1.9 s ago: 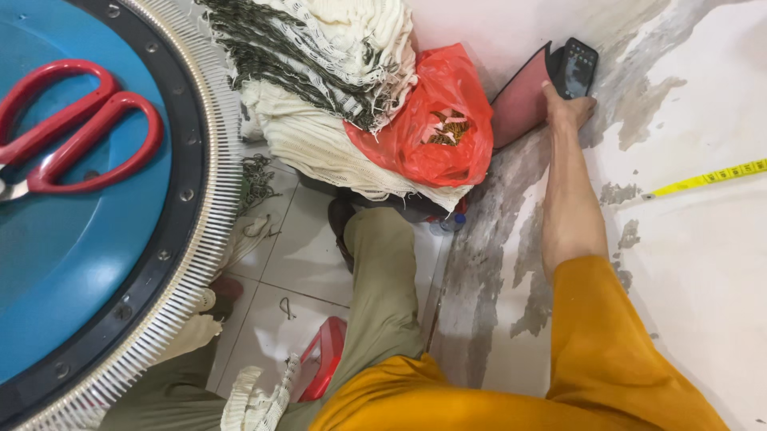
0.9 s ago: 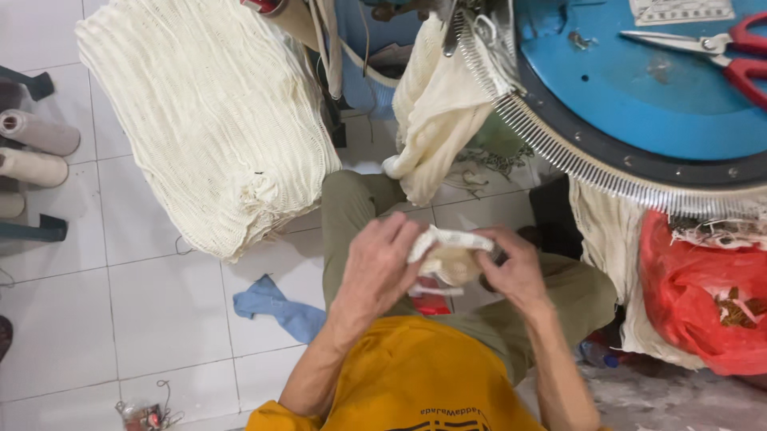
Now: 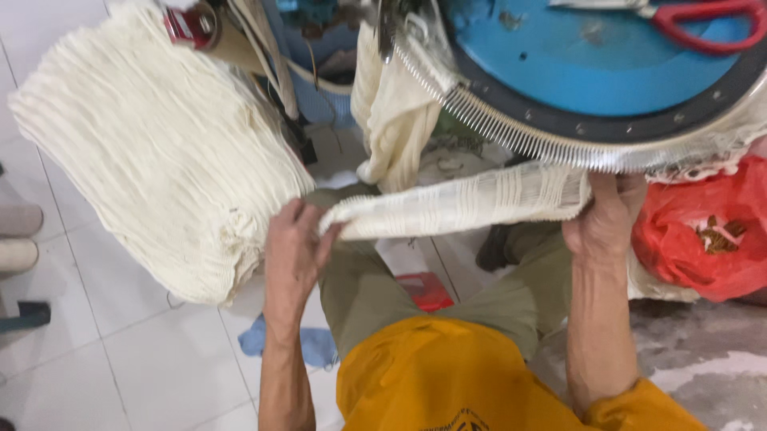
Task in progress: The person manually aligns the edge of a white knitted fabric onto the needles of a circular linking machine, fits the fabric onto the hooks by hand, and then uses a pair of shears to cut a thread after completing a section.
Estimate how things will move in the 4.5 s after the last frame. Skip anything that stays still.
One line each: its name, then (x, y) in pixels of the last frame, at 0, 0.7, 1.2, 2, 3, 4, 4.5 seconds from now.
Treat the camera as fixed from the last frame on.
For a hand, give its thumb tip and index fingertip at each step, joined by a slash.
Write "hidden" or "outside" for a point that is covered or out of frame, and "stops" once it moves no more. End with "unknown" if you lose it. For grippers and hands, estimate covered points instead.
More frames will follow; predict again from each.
small white knitted band: (461, 201) (369, 299) (349, 304) stops
large cream knitted garment: (398, 120) (398, 120) (399, 121) (453, 190) (477, 160) (388, 155) (448, 165)
left hand: (341, 214)/(328, 195) (317, 325)/(296, 327) (451, 185)/(406, 164) (462, 294)/(458, 270) (478, 201)/(486, 194) (461, 219)/(422, 222) (461, 213)/(450, 214)
right hand: (590, 163)/(607, 128) (452, 265)/(453, 259) (476, 211)/(484, 206) (551, 169)/(548, 178) (542, 209)/(547, 225) (533, 225)/(540, 212) (760, 206)/(746, 198)

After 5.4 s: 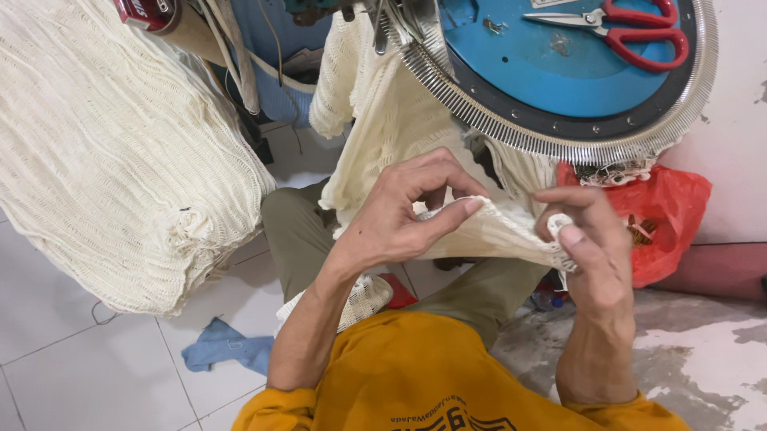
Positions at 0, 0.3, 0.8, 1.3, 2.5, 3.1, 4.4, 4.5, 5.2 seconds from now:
large cream knitted garment: (413, 138) (421, 132) (457, 192) (467, 196) (463, 202) (469, 200) (485, 202) (488, 203) (491, 198)
left hand: (478, 201)/(486, 202) (484, 198)/(484, 199) (474, 163)/(477, 163) (475, 145)/(473, 144) (476, 140)/(472, 141) (474, 141)/(476, 140) (488, 143)/(489, 142) (488, 144)/(489, 141) (492, 137)/(487, 141)
right hand: (572, 228)/(559, 199) (534, 203)/(539, 189) (518, 173)/(524, 164) (532, 152)/(536, 149) (528, 163)/(539, 165) (528, 165)/(540, 168) (549, 177)/(560, 181) (547, 180)/(556, 183) (551, 174)/(556, 179)

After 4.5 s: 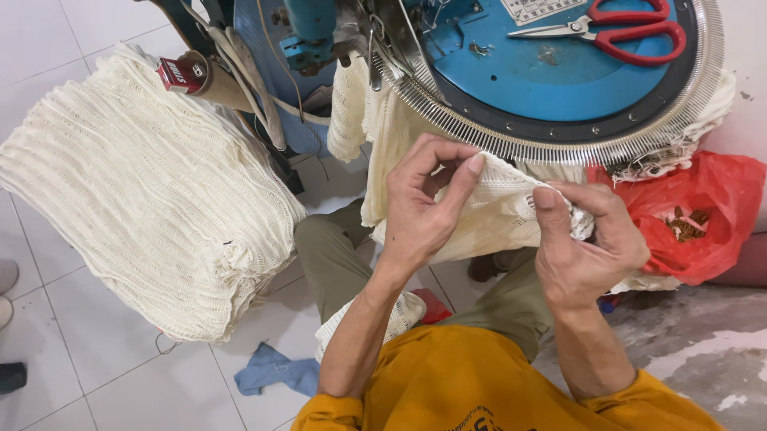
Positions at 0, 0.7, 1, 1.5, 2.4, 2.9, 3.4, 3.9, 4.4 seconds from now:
large cream knitted garment: (489, 213) (491, 208) (497, 210) (503, 211) (516, 212) (519, 213) (519, 211) (518, 213) (523, 216)
left hand: (480, 159)/(481, 156) (482, 153)/(479, 156) (484, 152)/(479, 151) (484, 146)/(493, 143) (494, 141)/(510, 132) (499, 141)/(514, 132) (502, 141)/(520, 132) (502, 140)/(517, 130) (509, 161)/(529, 142)
right hand: (544, 185)/(555, 187) (547, 179)/(555, 183) (551, 178)/(561, 184) (574, 180)/(578, 187) (586, 174)/(584, 187) (586, 168)/(585, 183) (584, 170)/(580, 180) (581, 171)/(579, 180) (577, 189)/(581, 188)

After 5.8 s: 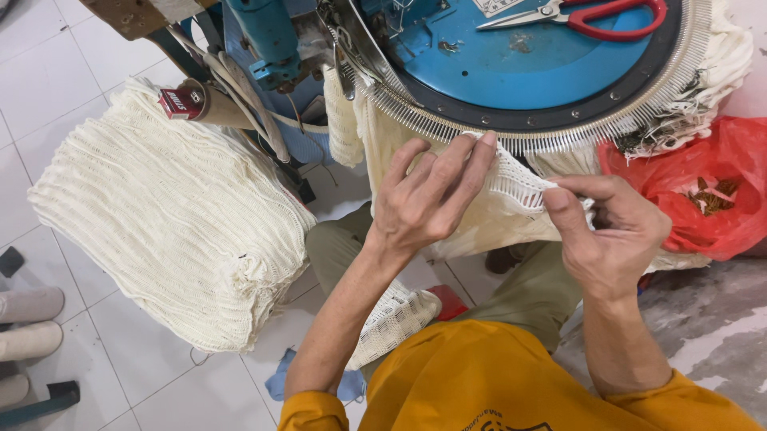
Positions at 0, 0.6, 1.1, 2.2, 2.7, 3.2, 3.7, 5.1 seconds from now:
large cream knitted garment: (494, 213) (496, 212) (508, 211) (510, 209) (519, 209) (523, 206) (536, 201) (476, 204)
left hand: (490, 152)/(490, 137) (497, 153)/(494, 132) (488, 170)/(508, 147) (476, 148)/(498, 133) (506, 156)/(501, 138) (497, 148)/(515, 133) (520, 163)/(530, 143) (525, 140)/(512, 134)
right hand: (554, 181)/(560, 179) (558, 169)/(567, 165) (568, 160)/(582, 161) (583, 178)/(584, 181) (593, 180)/(592, 170) (593, 164)/(591, 156) (589, 160)/(594, 154) (549, 161)/(558, 161)

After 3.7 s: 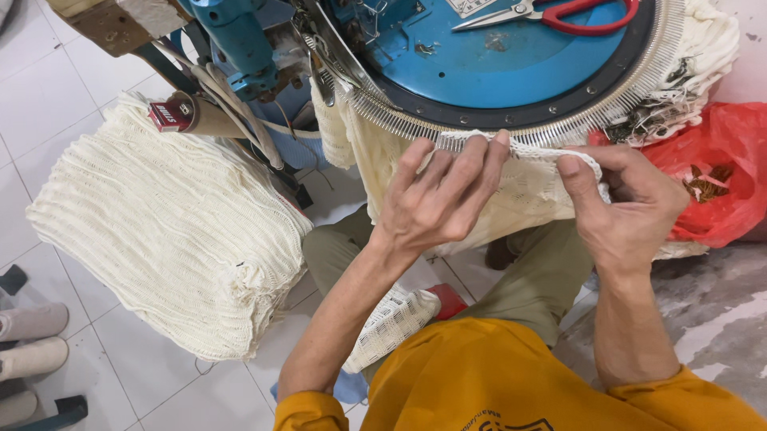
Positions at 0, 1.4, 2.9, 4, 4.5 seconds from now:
large cream knitted garment: (515, 198) (457, 203) (469, 201) (489, 192) (488, 191)
left hand: (495, 160)/(503, 141) (499, 138)/(486, 133) (539, 151)/(516, 125) (563, 148)/(542, 117) (568, 116)/(552, 107)
right hand: (566, 154)/(572, 148) (526, 157)/(535, 157) (542, 151)/(565, 151) (569, 147)/(576, 141) (552, 158)/(569, 193)

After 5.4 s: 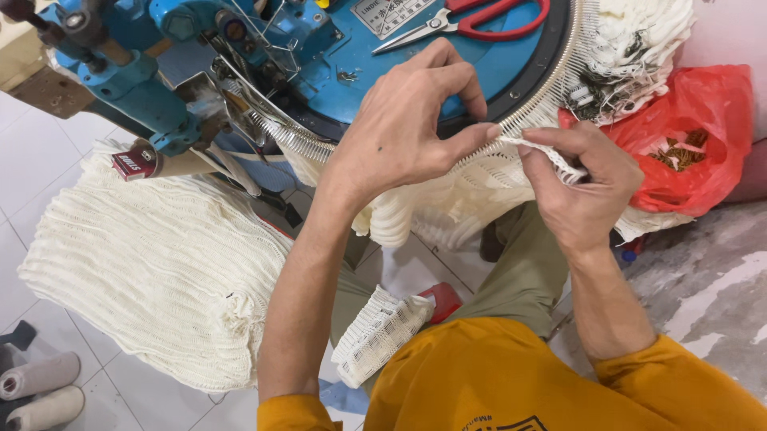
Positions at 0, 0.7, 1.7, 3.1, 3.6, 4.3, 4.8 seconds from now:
large cream knitted garment: (455, 195) (441, 201) (427, 212) (452, 206) (465, 203) (472, 201) (485, 197)
left hand: (500, 134)/(475, 120) (454, 146)/(469, 130) (449, 161)/(466, 136) (488, 148)/(489, 130) (496, 140)/(498, 116) (513, 132)/(509, 105) (513, 123)/(513, 91)
right hand: (530, 137)/(531, 134) (494, 174)/(503, 157) (507, 190)/(502, 184) (512, 165)/(523, 156) (521, 139)/(531, 136) (541, 146)/(552, 139) (553, 131)/(555, 126)

